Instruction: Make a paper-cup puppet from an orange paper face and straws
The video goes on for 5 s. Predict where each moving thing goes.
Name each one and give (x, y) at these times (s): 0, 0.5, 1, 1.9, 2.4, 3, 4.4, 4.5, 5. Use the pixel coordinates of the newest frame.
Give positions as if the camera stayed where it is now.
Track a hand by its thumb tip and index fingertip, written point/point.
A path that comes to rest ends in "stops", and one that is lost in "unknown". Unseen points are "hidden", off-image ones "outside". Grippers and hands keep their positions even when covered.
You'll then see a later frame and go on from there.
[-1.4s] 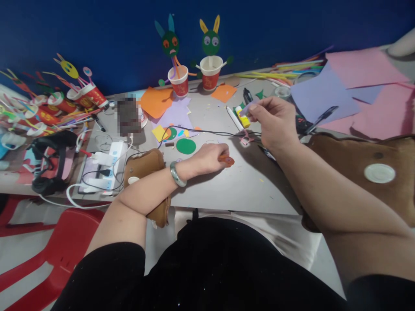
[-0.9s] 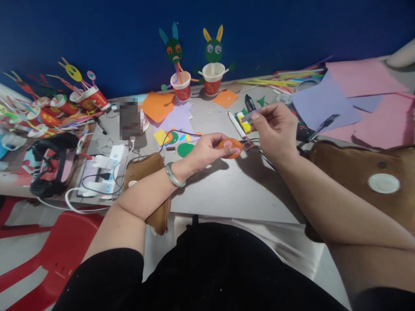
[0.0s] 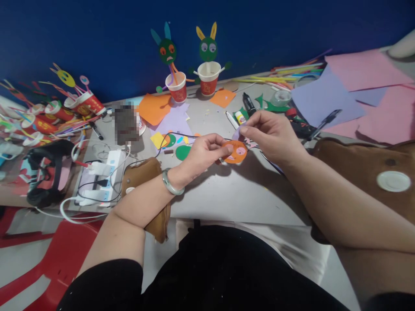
orange paper face: (235, 152) (236, 156) (236, 160) (234, 161) (233, 161) (232, 158) (222, 137) (222, 138) (239, 150)
purple paper ear: (237, 134) (236, 137) (236, 142) (234, 143) (234, 141) (231, 138) (212, 123) (213, 124) (239, 169)
left hand: (246, 146)/(225, 148) (248, 149)/(227, 153) (240, 153)/(229, 157) (236, 154)/(228, 157) (233, 153)/(227, 156) (232, 152)/(226, 155) (222, 133)/(211, 138) (223, 135)/(212, 139) (232, 162)/(223, 162)
right hand: (230, 130)/(245, 132) (230, 136)/(244, 135) (227, 145)/(240, 141) (227, 148)/(236, 141) (227, 151)/(234, 134) (225, 144)/(231, 134) (219, 142)/(218, 142) (219, 142)/(218, 143) (219, 146)/(223, 149)

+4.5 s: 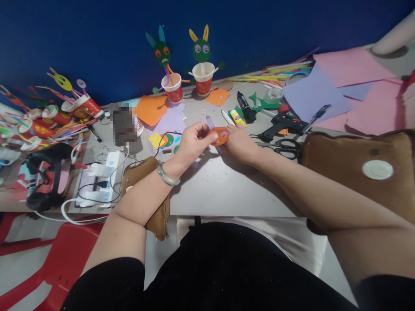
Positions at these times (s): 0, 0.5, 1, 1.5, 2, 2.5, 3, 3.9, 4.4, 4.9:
orange paper face: (219, 136) (234, 147) (221, 135) (220, 143) (220, 145) (220, 147) (219, 148) (219, 150) (219, 150) (217, 144)
purple paper ear: (209, 123) (235, 164) (208, 122) (210, 129) (210, 132) (211, 133) (212, 133) (212, 134) (212, 135) (207, 130)
purple paper ear: hidden hidden hidden (236, 126) (229, 133) (229, 134) (228, 135) (228, 135) (228, 136) (224, 128)
left hand: (219, 133)/(209, 136) (228, 158)/(220, 159) (226, 134)/(217, 130) (226, 139)/(215, 141) (236, 140)/(219, 143) (233, 140)/(221, 144) (227, 142)/(219, 146) (226, 141)/(222, 148) (223, 143)/(217, 149) (228, 134)/(220, 141)
right hand: (216, 140)/(215, 141) (216, 144)/(220, 147) (220, 136)/(223, 140) (230, 128)/(236, 121) (223, 135)/(228, 120) (222, 137)/(226, 124) (219, 137)/(225, 125) (221, 138)/(227, 123) (222, 133)/(230, 122) (219, 136)/(225, 131)

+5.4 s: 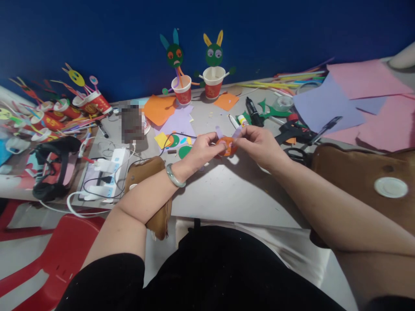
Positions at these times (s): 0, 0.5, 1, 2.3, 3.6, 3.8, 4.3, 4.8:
right hand: (225, 141)/(234, 143) (232, 133)/(237, 135) (226, 144)/(233, 125) (227, 139)/(237, 121) (227, 141)/(234, 125) (226, 142)/(234, 124) stops

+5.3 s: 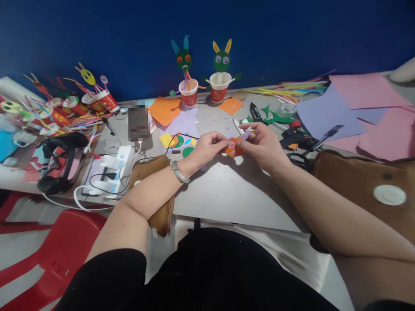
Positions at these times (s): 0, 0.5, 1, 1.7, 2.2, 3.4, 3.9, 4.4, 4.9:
purple paper ear: (229, 133) (229, 132) (228, 131) (227, 131) (225, 131) (223, 132) (224, 132) (222, 131) (204, 168)
left hand: (233, 141)/(226, 144) (235, 140)/(228, 144) (235, 139)/(229, 144) (233, 137)/(228, 145) (233, 139)/(225, 146) (231, 141)/(224, 147) (231, 137)/(224, 145) (232, 135)/(225, 146) (217, 114)/(218, 126)

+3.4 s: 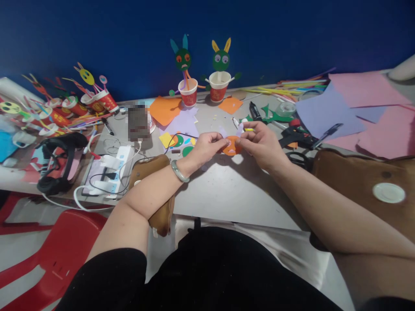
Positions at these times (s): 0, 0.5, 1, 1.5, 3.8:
purple paper ear: (223, 131) (224, 131) (222, 130) (204, 167) hidden
left hand: (230, 140)/(224, 146) (231, 136)/(224, 144) (231, 134)/(225, 145) (216, 113)/(218, 125) (242, 176)/(240, 174)

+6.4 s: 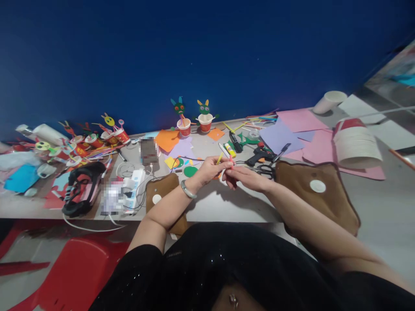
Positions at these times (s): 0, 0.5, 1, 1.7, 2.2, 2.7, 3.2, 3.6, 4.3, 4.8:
bunch of yellow and orange straws: (222, 162) (214, 163) (215, 167) stops
left hand: (238, 162)/(232, 166) (230, 158)/(220, 163) (233, 165)/(224, 169) (228, 166)/(225, 165) (223, 159)/(218, 156) (222, 162)/(217, 158) (222, 162)/(217, 160) (223, 163)/(218, 161) (225, 163)/(220, 164) (226, 163)/(220, 164)
right hand: (223, 169)/(226, 182) (218, 160)/(226, 155) (225, 157)/(228, 162) (259, 150)/(265, 160) (269, 173)/(278, 182) (268, 164)/(275, 177) (269, 156)/(280, 163) (281, 117)/(280, 110) (266, 112)/(267, 114) (272, 110)/(275, 111)

